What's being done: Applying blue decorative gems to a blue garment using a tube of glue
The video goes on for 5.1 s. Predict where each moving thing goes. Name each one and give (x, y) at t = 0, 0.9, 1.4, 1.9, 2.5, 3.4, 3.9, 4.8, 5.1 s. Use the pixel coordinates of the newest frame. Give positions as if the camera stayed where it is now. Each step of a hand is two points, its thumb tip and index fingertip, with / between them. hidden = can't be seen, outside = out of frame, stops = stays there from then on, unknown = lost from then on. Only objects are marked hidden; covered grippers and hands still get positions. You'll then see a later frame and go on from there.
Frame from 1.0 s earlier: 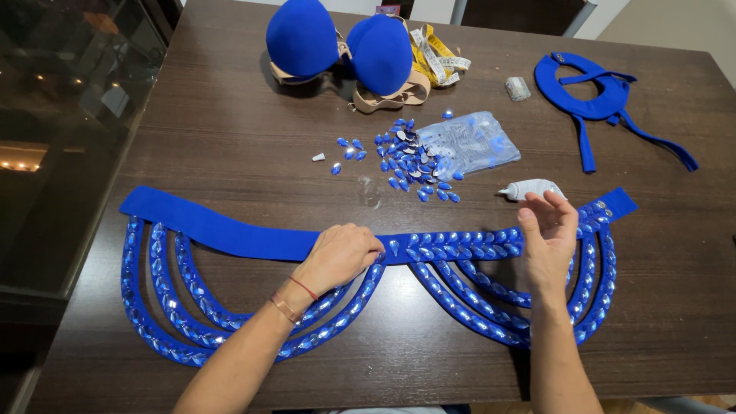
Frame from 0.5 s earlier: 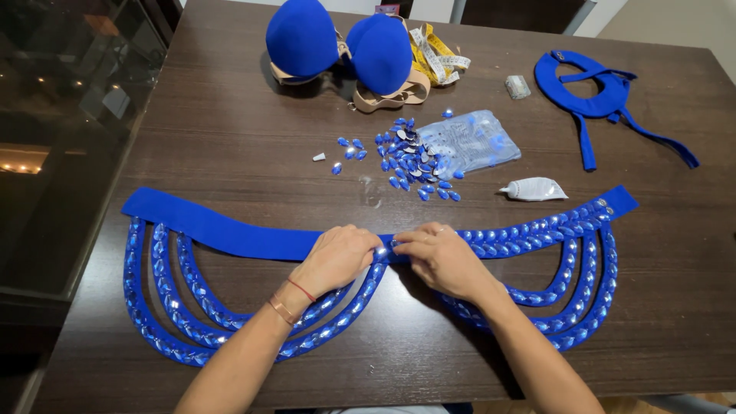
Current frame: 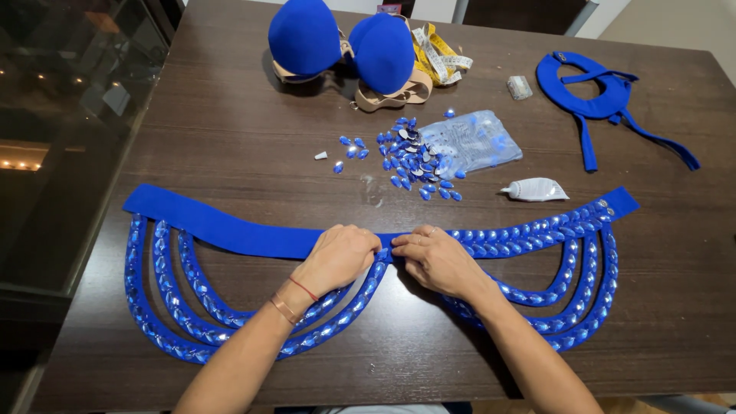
left hand: (371, 251)/(372, 255) (375, 252)/(380, 247) (380, 256)/(379, 254) (383, 257)/(379, 256) (375, 250)/(378, 247) (372, 249)/(376, 237) (382, 257)/(381, 252) (388, 154)/(390, 154) (408, 148)/(410, 147)
right hand: (404, 260)/(392, 256) (447, 238)/(441, 216) (447, 238)/(443, 217) (447, 237)/(444, 216) (451, 236)/(448, 215) (454, 234)/(453, 214) (447, 243)/(443, 228) (537, 207)/(530, 173) (539, 194)/(538, 186)

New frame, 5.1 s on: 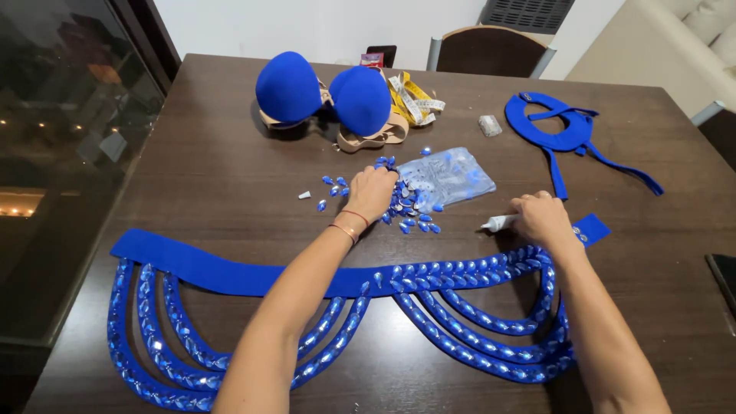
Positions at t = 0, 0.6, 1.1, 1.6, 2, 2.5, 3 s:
white B-7000 glue tube: (506, 222) (586, 238) (590, 254) (610, 263) (549, 276) (485, 249) (450, 264)
blue teardrop gem: hidden hidden hidden (391, 206) (341, 273) (358, 273) (397, 278)
left hand: (389, 185)/(391, 184) (403, 194)/(406, 201) (398, 199)/(403, 196) (390, 218)/(399, 204) (345, 286)/(349, 262) (362, 283)/(365, 258) (394, 290)/(397, 274)
right hand: (516, 223)/(515, 216) (581, 241)/(606, 213) (585, 291)/(608, 239) (600, 269)/(614, 267) (573, 256)/(559, 245) (474, 246)/(469, 226) (445, 263)/(432, 253)

